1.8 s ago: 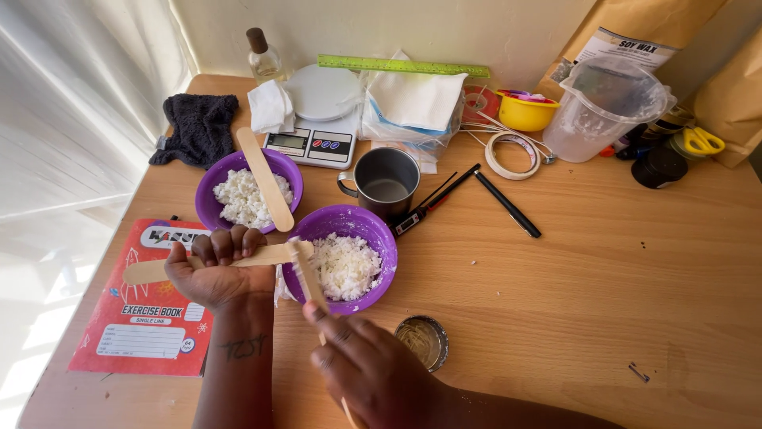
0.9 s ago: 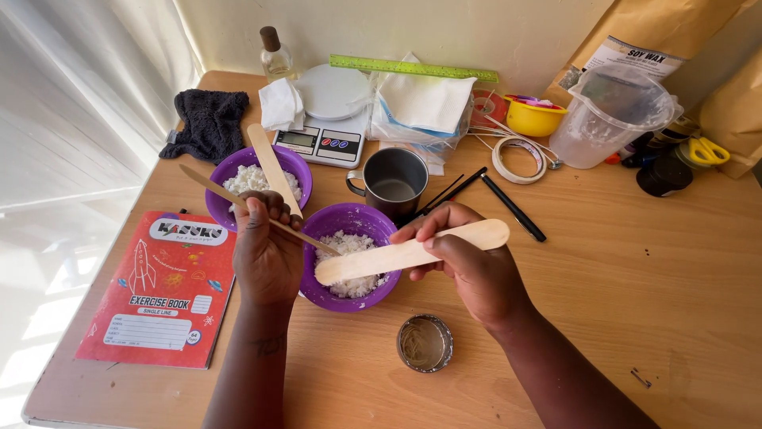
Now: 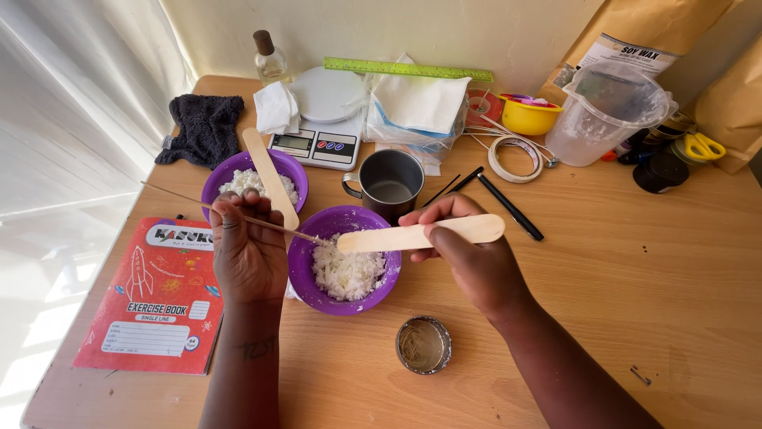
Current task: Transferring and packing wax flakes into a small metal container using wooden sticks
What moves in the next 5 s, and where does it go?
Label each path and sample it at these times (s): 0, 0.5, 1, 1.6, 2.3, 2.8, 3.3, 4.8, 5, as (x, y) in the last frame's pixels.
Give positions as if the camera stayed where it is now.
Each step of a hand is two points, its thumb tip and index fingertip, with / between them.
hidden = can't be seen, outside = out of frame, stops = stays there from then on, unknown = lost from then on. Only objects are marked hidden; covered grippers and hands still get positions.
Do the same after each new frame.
flat wooden stick: (238, 214) (263, 211) (258, 217) (261, 220) (259, 216) (258, 217) (258, 229) (266, 223) (251, 222)
flat wooden stick: (420, 236) (406, 243) (410, 247) (415, 243) (416, 243) (416, 244) (409, 269) (348, 302) (360, 302)
left hand: (218, 207)/(235, 204) (250, 201)/(262, 194) (244, 201)/(252, 195) (244, 202)/(253, 199) (245, 201)/(254, 198) (244, 202)/(254, 196) (219, 211)/(246, 219) (251, 213)/(272, 220) (225, 211)/(246, 217)
right hand: (428, 230)/(422, 223) (426, 209)/(425, 237) (422, 216)/(421, 249) (427, 205)/(427, 240) (431, 205)/(430, 238) (428, 207)/(427, 241) (405, 263)/(413, 278) (326, 333)/(342, 330) (338, 317)/(362, 328)

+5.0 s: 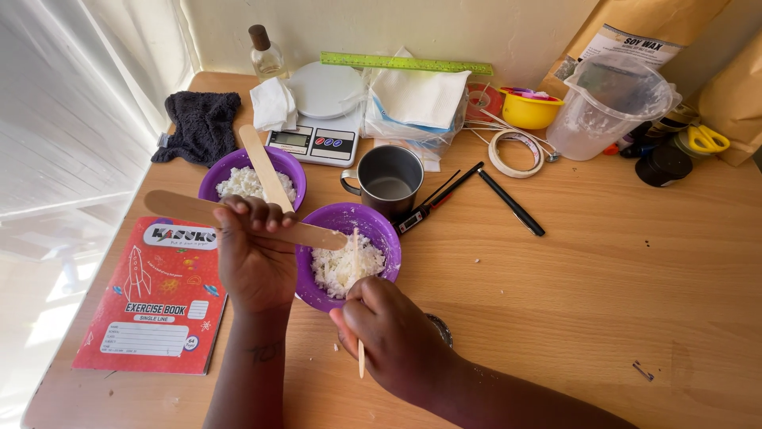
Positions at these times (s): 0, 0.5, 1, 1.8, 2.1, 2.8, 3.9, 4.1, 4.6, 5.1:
flat wooden stick: (246, 220) (248, 213) (264, 218) (257, 233) (241, 231) (259, 233) (249, 224) (264, 218) (284, 218) (251, 220)
flat wooden stick: (358, 300) (410, 263) (397, 258) (349, 309) (351, 305) (338, 304) (383, 278) (425, 255) (404, 249) (409, 245)
left hand: (220, 210)/(242, 215) (232, 206)/(247, 193) (240, 207)/(259, 203) (214, 214)/(245, 236) (201, 215)/(233, 234) (221, 216)/(252, 238) (210, 214)/(235, 212) (226, 207)/(240, 200) (275, 209)/(290, 206) (219, 207)/(231, 203)
right hand: (336, 316)/(361, 327) (406, 244)/(414, 272) (387, 242)/(401, 269) (327, 334)/(346, 342) (330, 333)/(354, 345) (318, 341)/(338, 343) (355, 294)/(378, 302) (416, 252)/(430, 275) (413, 216)/(414, 253) (402, 224)/(413, 257)

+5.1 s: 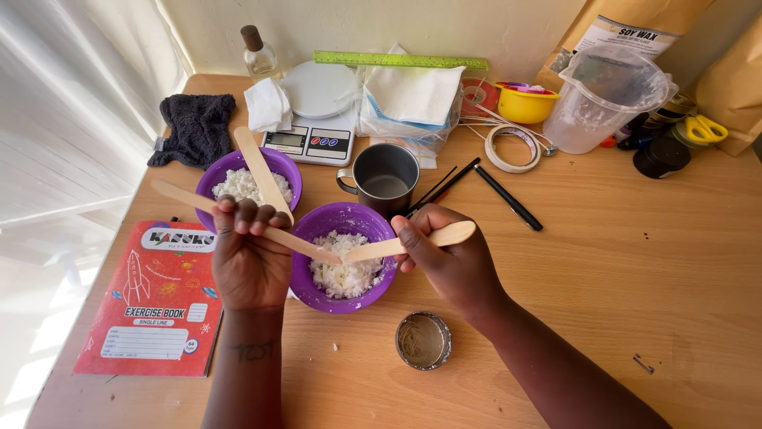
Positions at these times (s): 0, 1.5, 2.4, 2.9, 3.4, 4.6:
flat wooden stick: (405, 244) (387, 243) stops
left hand: (215, 210)/(226, 207) (180, 218)/(229, 207) (179, 226)/(224, 197) stops
right hand: (396, 224)/(408, 256) (359, 377)/(337, 383) (367, 279)/(355, 272) (434, 273)/(431, 269) (399, 302)/(394, 301) (467, 264)/(460, 254)

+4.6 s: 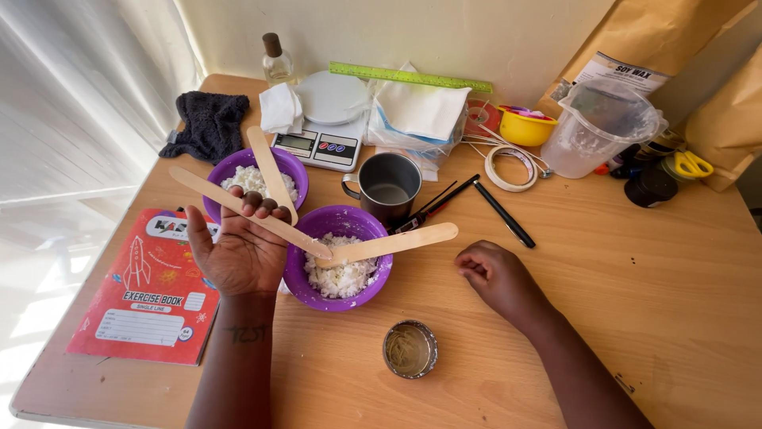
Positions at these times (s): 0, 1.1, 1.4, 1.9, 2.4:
left hand: (189, 216)/(237, 191) (187, 211)/(232, 198) (189, 207)/(234, 197) (192, 209)/(237, 200) (222, 202)/(250, 201)
right hand: (462, 274)/(455, 263) (501, 312)/(492, 312) (452, 288)/(452, 282) (362, 285)/(349, 279) (365, 279)/(357, 261)

